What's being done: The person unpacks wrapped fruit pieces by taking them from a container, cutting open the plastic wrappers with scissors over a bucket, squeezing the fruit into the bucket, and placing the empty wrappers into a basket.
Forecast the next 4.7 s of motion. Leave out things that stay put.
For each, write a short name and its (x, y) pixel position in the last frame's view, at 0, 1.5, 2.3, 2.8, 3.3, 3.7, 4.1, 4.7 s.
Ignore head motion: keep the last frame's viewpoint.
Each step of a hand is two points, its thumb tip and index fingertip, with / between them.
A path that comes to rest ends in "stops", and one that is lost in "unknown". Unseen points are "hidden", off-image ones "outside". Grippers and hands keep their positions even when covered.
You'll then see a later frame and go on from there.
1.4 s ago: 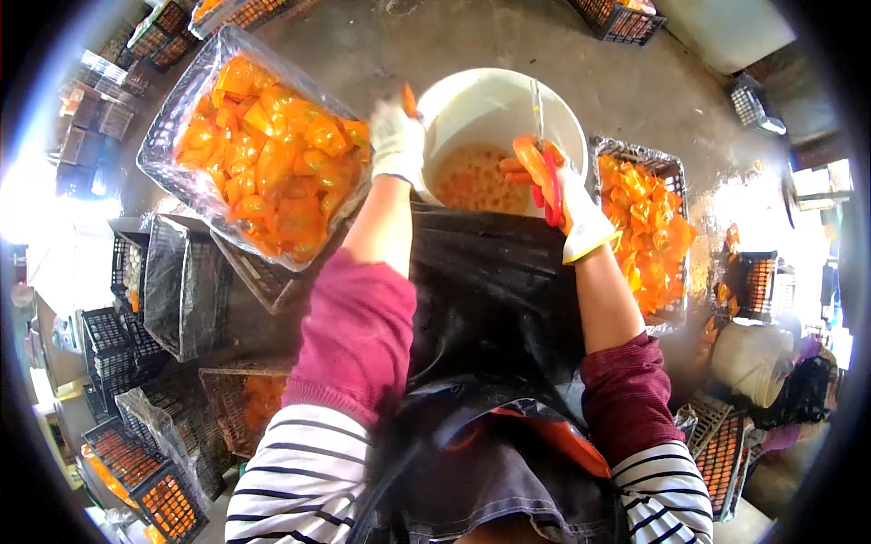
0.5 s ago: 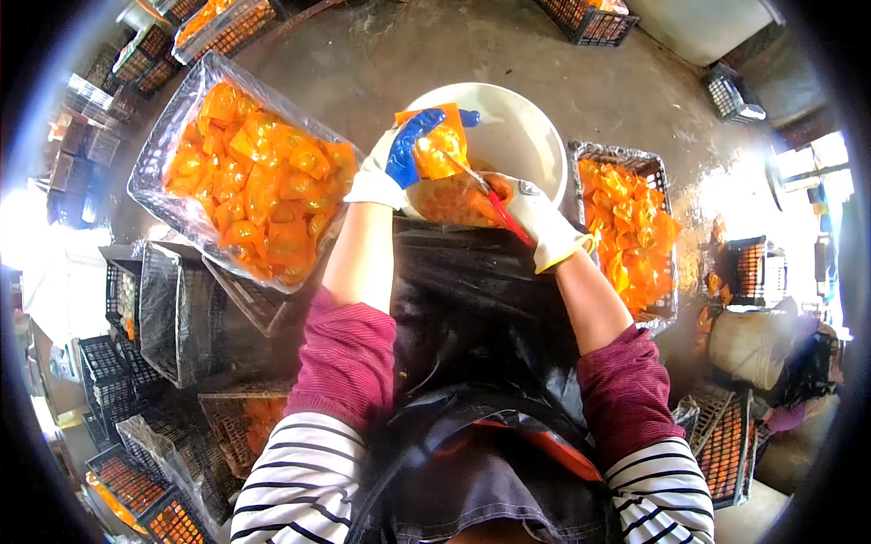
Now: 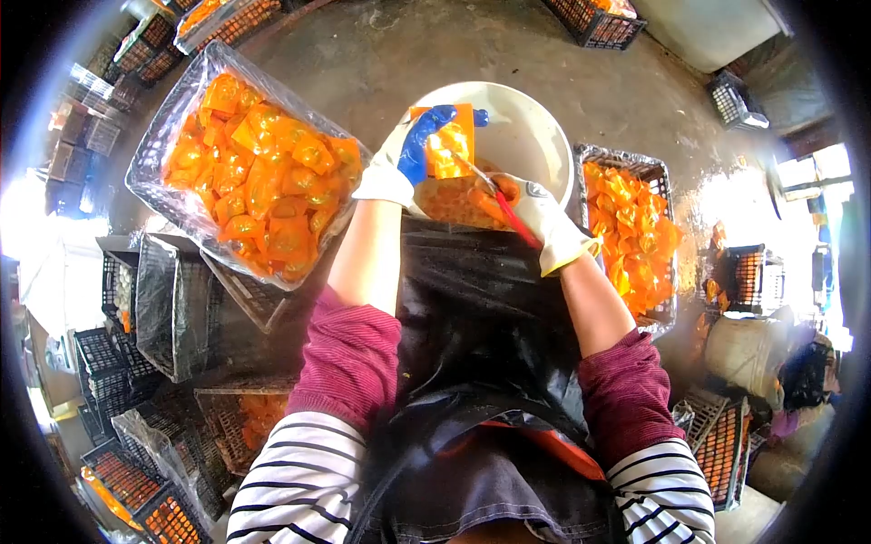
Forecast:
red-handled scissors: (497, 194) (505, 185) (510, 177) (512, 177) (525, 180) (598, 198) (578, 173) (555, 178)
orange fruit packet: (448, 140) (470, 130) (484, 127) (487, 130) (494, 125) (648, 209) hidden hidden
orange fruit packet: hidden hidden hidden hidden hidden hidden (307, 149) (374, 125)
left hand: (449, 110)/(467, 106) (474, 147)/(470, 128) (481, 141)/(474, 125) (483, 147)/(476, 124) (465, 133)/(460, 115) (319, 158)/(287, 145) (315, 147)/(301, 144) (374, 110)/(379, 102)
right hand: (479, 202)/(486, 191) (489, 185)/(485, 178) (491, 181)/(485, 175) (506, 171)/(496, 165) (527, 153)/(517, 147) (632, 181)/(596, 156) (595, 144)/(564, 133) (549, 161)/(526, 156)

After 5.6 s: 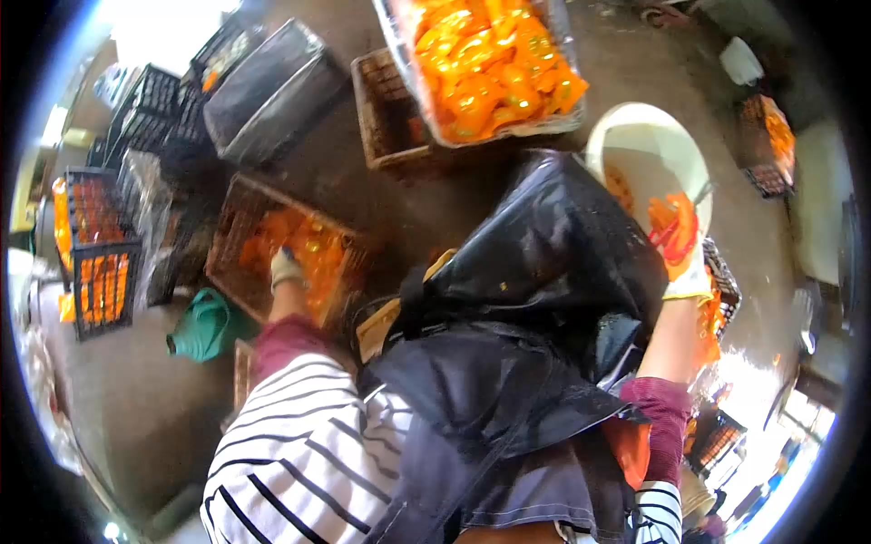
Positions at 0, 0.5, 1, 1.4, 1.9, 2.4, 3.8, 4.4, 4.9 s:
red-handled scissors: (679, 227) (692, 215) (688, 221) (683, 224) (667, 214) stops
orange fruit packet: hidden hidden hidden (551, 86) (648, 111) (665, 148) (668, 156) (666, 157) (662, 161)
left hand: (296, 248)/(286, 250) (447, 123)/(438, 91) (484, 112)/(469, 95) (556, 70)/(557, 64) (659, 98)/(664, 105) (673, 149)/(682, 140) (645, 161)/(638, 155) (651, 172)/(643, 169) (638, 166)/(633, 168)
right hand: (684, 204)/(671, 198) (693, 199)/(677, 196) (691, 206)/(675, 202) (677, 202)/(668, 197) (664, 204)/(659, 193) (664, 209)/(661, 206) (658, 201)/(658, 194) stops

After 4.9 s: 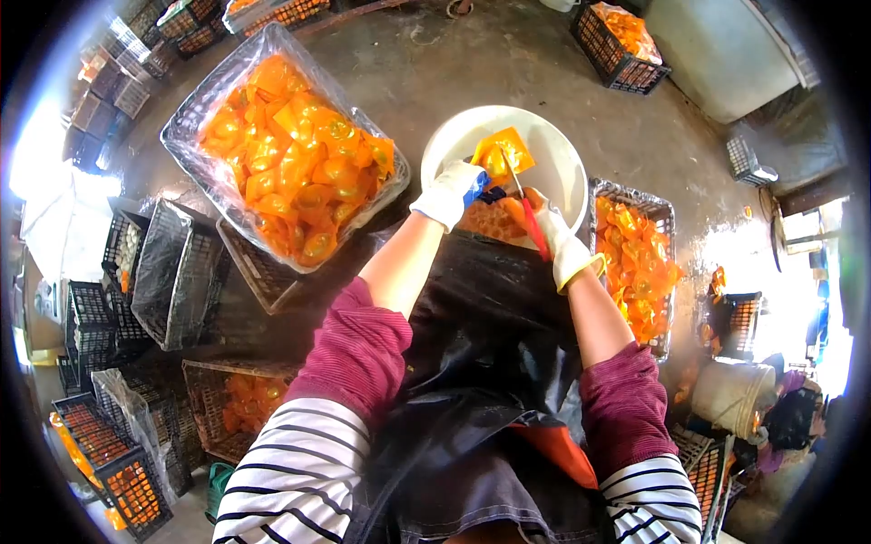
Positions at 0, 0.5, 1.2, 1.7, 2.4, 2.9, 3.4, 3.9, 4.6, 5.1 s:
red-handled scissors: (525, 204) (523, 200) (524, 200) (524, 198) (608, 223) (576, 198) (584, 201) (527, 208) (511, 212) (517, 212)
orange fruit packet: hidden hidden hidden hidden hidden hidden (296, 193) (432, 141) (474, 164) (487, 156)
left hand: (481, 177)/(480, 180) (470, 178)/(472, 173) (498, 142)/(504, 142) (490, 153)/(486, 143) (407, 138)/(406, 132) (333, 205)/(317, 188) (306, 203)/(300, 195) (406, 116)/(430, 111) (456, 135)/(480, 136) (470, 172)/(473, 162)
right hand: (508, 206)/(508, 197) (510, 203)/(510, 199) (516, 188)/(501, 186) (515, 196)/(509, 191) (638, 210)/(600, 187) (591, 175)/(569, 180) (594, 179)/(570, 178) (518, 203)/(511, 193) (492, 219)/(491, 208) (503, 212)/(502, 203)

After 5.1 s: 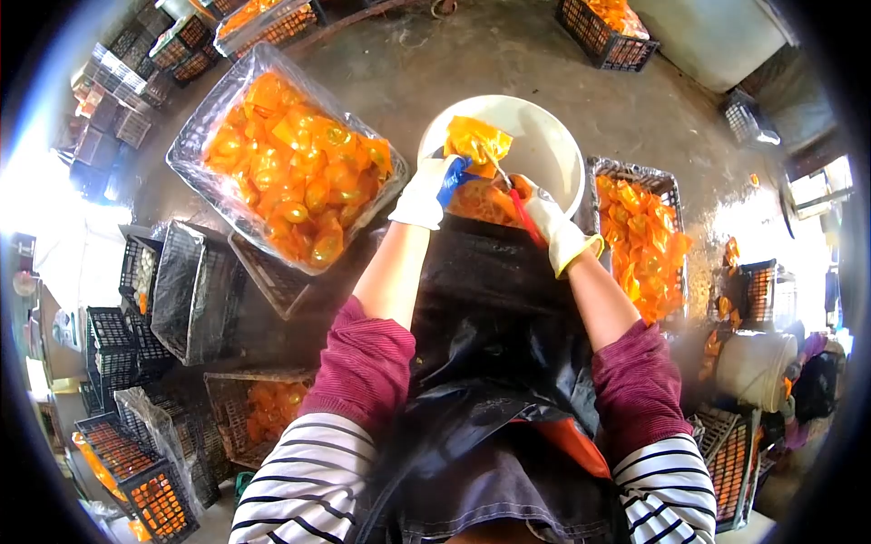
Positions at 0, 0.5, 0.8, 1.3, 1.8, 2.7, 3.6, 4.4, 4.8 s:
red-handled scissors: (513, 194) (507, 195) (507, 194) (508, 195) (507, 198) (515, 188) (518, 196) (586, 192) (559, 177)
orange fruit packet: (478, 144) (480, 151) (483, 155) (485, 155) (490, 163) (498, 150) (496, 148) hidden hidden
left hand: (463, 161)/(465, 152) (458, 159)/(458, 157) (463, 169)/(461, 160) (457, 164)/(457, 158) (457, 164)/(456, 163) (479, 147)/(479, 134) (481, 175)/(473, 157) (486, 182)/(479, 187) (484, 188)/(482, 183)
right hand: (499, 196)/(498, 187) (493, 199)/(495, 191) (493, 196)/(489, 188) (492, 204)/(493, 191) (502, 194)/(495, 186) (516, 180)/(499, 180) (508, 181)/(509, 172) (616, 166)/(584, 153) (556, 164)/(539, 159)

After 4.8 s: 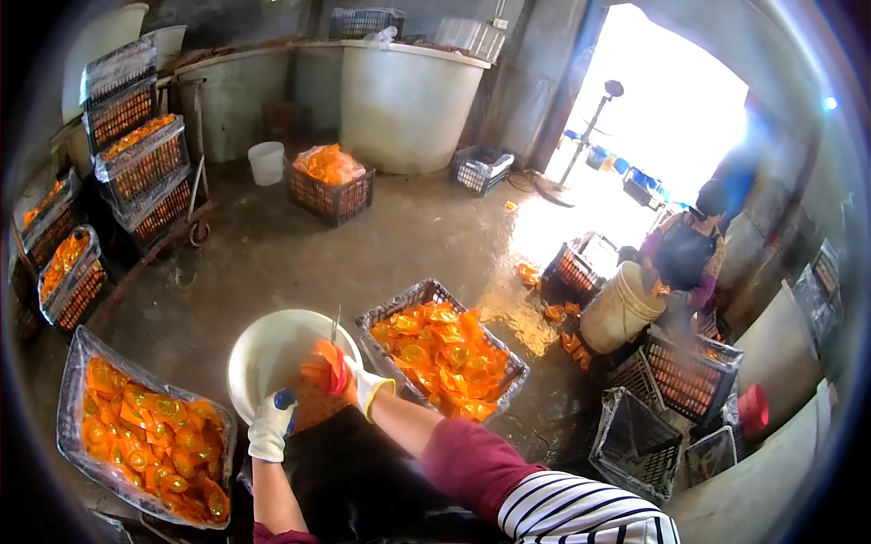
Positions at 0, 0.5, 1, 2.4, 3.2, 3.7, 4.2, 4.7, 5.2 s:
red-handled scissors: (335, 356) hidden hidden (316, 361) (326, 359) (325, 361) (317, 358) (298, 353) (281, 363)
left hand: (290, 400)/(287, 396) (298, 406)/(292, 404) (301, 405)/(295, 400) (307, 403)/(298, 400) (304, 410)/(300, 412) (279, 385)/(271, 377) (143, 426)/(134, 422) (73, 388)/(59, 384) (70, 400)/(64, 397)
right hand: (327, 349)/(313, 353) (315, 349)/(299, 349) (313, 351)/(295, 353) (303, 350)/(301, 358) (317, 344)/(305, 356) (309, 341)/(308, 358) (306, 333)/(290, 344) (297, 330)/(280, 339) (274, 337)/(266, 350)

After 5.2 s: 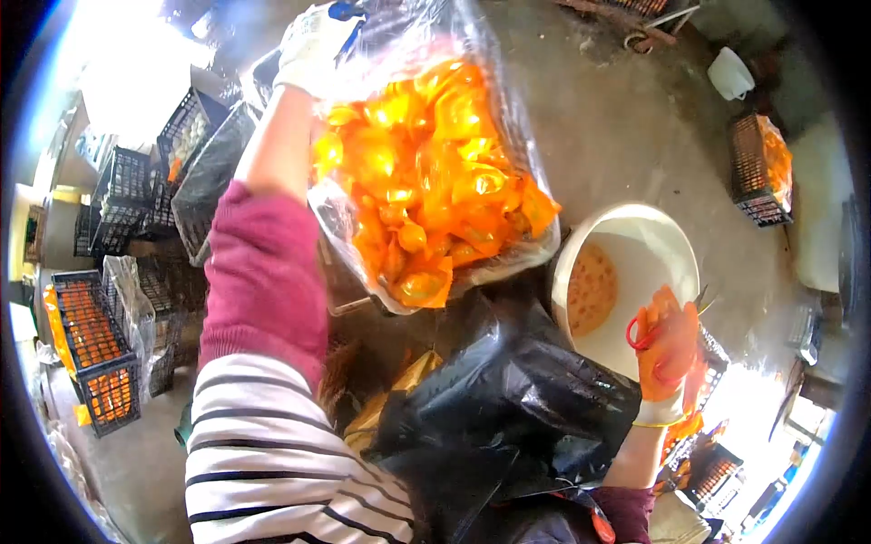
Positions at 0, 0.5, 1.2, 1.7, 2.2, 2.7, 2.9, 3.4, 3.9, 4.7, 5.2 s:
red-handled scissors: (667, 326) (668, 327) (667, 353) (676, 362) (675, 371) (661, 354) (657, 349) (643, 335) (638, 358) (648, 352) (641, 348)
orange fruit packet: hidden hidden hidden hidden (362, 196) (522, 212) (599, 273) (627, 294) (617, 271) (656, 301) (647, 287)
plastic-lined crate of fruit packets: (430, 152) (419, 150) (405, 142) stops
left hand: (354, 22)/(344, 13) (332, 23)/(330, 13) (391, 173)/(362, 137) (386, 194)/(368, 162) (345, 175)/(354, 164) (509, 188)/(524, 178) (601, 259)/(603, 239) (629, 276)/(636, 261) (607, 247)/(617, 242) (645, 306)/(653, 288) (628, 299)/(636, 274)
right hand: (696, 310)/(672, 291) (694, 307)/(671, 293) (691, 328)/(669, 312) (695, 349)/(675, 331) (688, 359)/(671, 337) (668, 341)/(654, 324) (665, 335)/(657, 319) (651, 327)/(640, 318) (629, 352)/(633, 336) (641, 352)/(641, 336) (635, 352)/(633, 339)

